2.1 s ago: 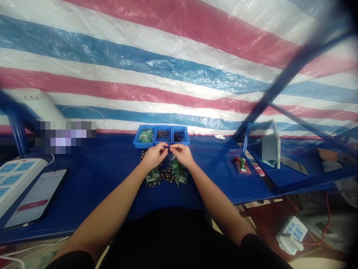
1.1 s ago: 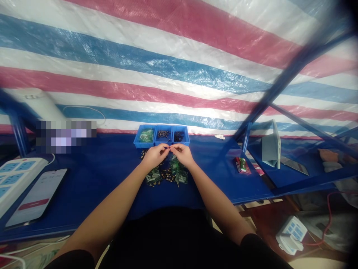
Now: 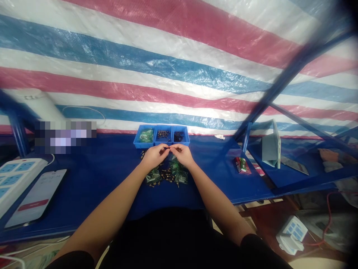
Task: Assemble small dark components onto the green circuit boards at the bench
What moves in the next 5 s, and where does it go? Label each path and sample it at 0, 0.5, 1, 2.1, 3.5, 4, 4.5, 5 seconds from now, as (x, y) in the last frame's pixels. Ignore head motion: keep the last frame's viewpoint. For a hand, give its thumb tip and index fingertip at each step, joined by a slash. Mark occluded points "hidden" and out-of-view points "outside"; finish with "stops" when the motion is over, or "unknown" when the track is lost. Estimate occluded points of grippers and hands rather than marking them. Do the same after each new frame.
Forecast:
small dark component: hidden hidden hidden hidden hidden (168, 155) (169, 148) (169, 147)
right hand: (171, 149)/(169, 148) (171, 149)/(169, 150) (170, 150)/(170, 147) (171, 149)/(171, 147) (180, 141)/(182, 135) (168, 160)/(166, 157) (172, 151)/(169, 149) (173, 149)/(171, 148)

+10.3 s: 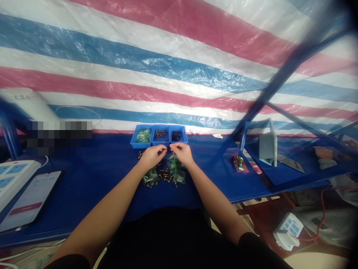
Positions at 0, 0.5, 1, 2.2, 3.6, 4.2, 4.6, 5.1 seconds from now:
left hand: (166, 152)/(167, 150) (166, 151)/(167, 151) (160, 147)/(160, 146) (164, 149)/(164, 147) (165, 149)/(166, 149) (165, 149)/(166, 149) (165, 149)/(166, 152) (166, 149)/(166, 148)
right hand: (172, 145)/(171, 148) (173, 147)/(170, 145) (160, 167)/(162, 165) (167, 149)/(166, 147) stops

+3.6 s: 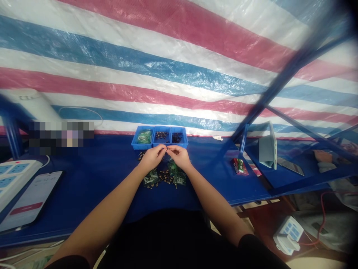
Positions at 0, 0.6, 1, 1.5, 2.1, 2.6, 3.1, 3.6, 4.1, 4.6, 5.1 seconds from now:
left hand: (166, 150)/(167, 151) (166, 151)/(167, 150) (165, 150)/(166, 154) (166, 151)/(167, 150) (166, 151)/(167, 150) (166, 151)/(167, 153) (166, 152)/(167, 152) (166, 151)/(166, 153) (164, 151)/(165, 152) (162, 150)/(159, 155) (159, 150)/(153, 157)
right hand: (168, 151)/(167, 148) (168, 151)/(167, 148) (168, 151)/(167, 148) (169, 150)/(167, 148) (169, 150)/(168, 148) (169, 152)/(168, 149) (169, 152)/(168, 150) (170, 150)/(170, 148) (172, 144)/(172, 142) (171, 148)/(169, 148) (162, 163)/(161, 163)

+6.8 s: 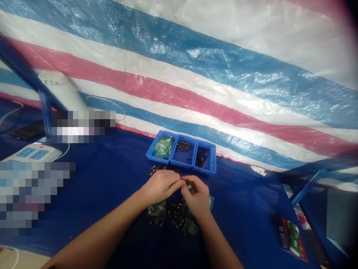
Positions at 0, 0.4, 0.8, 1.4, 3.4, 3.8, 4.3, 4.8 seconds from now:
left hand: (182, 182)/(175, 188) (180, 182)/(178, 186) (180, 183)/(181, 184) (178, 181)/(179, 182) (142, 211)/(146, 214) (146, 216)/(147, 219) (148, 215)/(149, 219) (148, 215)/(151, 219)
right hand: (183, 185)/(182, 180) (185, 184)/(182, 178) (186, 184)/(183, 179) (187, 183)/(182, 177) outside/(229, 254) outside/(231, 254) outside/(233, 255) outside/(233, 255)

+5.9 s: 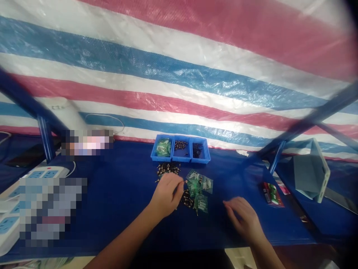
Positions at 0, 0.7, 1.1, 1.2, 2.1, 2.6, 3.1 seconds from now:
left hand: (181, 185)/(184, 185) (185, 166)/(186, 169) (185, 165)/(187, 166) stops
right hand: (228, 208)/(224, 204) (188, 168)/(185, 164) (189, 168)/(185, 164) (189, 168)/(185, 164) (190, 167)/(187, 162) stops

